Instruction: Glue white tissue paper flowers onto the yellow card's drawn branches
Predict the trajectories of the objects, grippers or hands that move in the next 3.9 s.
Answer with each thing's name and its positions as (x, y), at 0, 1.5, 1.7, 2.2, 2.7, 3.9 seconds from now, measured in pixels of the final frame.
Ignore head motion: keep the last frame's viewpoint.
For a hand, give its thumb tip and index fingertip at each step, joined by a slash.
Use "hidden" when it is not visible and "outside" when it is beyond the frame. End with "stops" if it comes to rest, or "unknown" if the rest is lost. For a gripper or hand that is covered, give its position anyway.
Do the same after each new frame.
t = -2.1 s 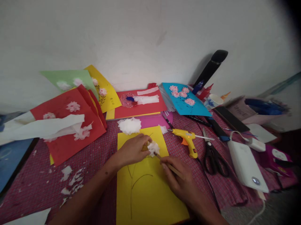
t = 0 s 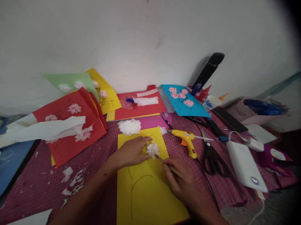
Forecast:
wooden craft stick tool: (173, 168) (171, 167) (171, 167) (170, 166) (172, 167) (177, 183)
left hand: (147, 156)/(152, 139) (151, 154)/(152, 139) (151, 155)/(152, 139) (150, 155)/(152, 139) (147, 155)/(152, 139) (148, 174)/(151, 164)
right hand: (167, 167)/(163, 167) (168, 166)/(164, 165) (166, 167)/(162, 165) (166, 166)/(162, 165) (167, 166)/(164, 166) (179, 187)/(171, 177)

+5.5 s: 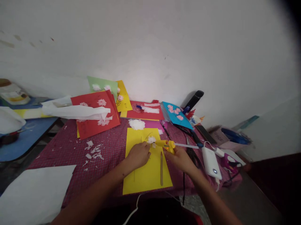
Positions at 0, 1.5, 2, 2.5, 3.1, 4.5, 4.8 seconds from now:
yellow hot glue gun: hidden (161, 144) (162, 144) (160, 145) (161, 138) (167, 137) (167, 137)
left hand: (150, 153)/(150, 147) (150, 154)/(150, 149) (150, 153)/(149, 150) (150, 153)/(149, 151) (148, 153)/(146, 153) stops

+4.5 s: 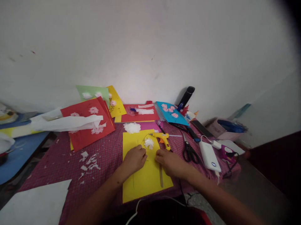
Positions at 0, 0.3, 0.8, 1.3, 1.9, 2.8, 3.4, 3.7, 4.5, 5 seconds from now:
wooden craft stick tool: (161, 173) (160, 173) (166, 148) (162, 148) (160, 153) (161, 154) stops
left hand: (146, 155)/(143, 157) (146, 155)/(143, 157) (146, 155)/(143, 157) (146, 155)/(144, 157) (146, 155)/(144, 157) (146, 155)/(144, 157) (147, 154)/(148, 151) (148, 155)/(148, 151) (148, 154)/(150, 148) (148, 153)/(149, 148)

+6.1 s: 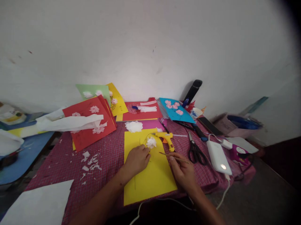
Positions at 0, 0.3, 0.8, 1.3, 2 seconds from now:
left hand: (149, 155)/(148, 154) (151, 155)/(152, 150) (151, 154)/(152, 147) (147, 153)/(147, 152) (146, 152)/(149, 148)

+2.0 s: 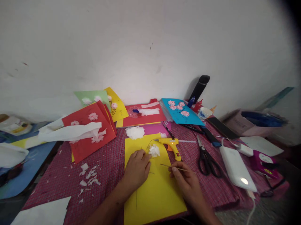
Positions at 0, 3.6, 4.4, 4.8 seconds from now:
wooden craft stick tool: (176, 168) (197, 168) (157, 167) (139, 167)
left hand: (148, 163)/(151, 158) (128, 130)/(129, 132) (125, 142)/(127, 142) (117, 140)/(118, 142)
right hand: (173, 168)/(171, 168) (195, 168)/(193, 168) unknown

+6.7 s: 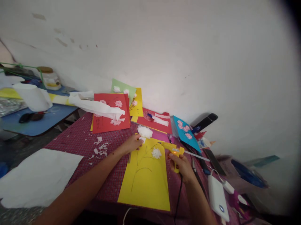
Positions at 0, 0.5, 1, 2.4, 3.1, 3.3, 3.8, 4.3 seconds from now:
yellow hot glue gun: (174, 151) (170, 140) (163, 143) (158, 143) stops
small white tissue piece: (142, 139) (148, 134) (144, 136) stops
left hand: (144, 142)/(143, 142) (150, 136)/(149, 137) (143, 138)/(142, 140) stops
right hand: (170, 153)/(167, 156) (167, 142)/(163, 146) (160, 147)/(161, 151) (157, 145)/(157, 154) stops

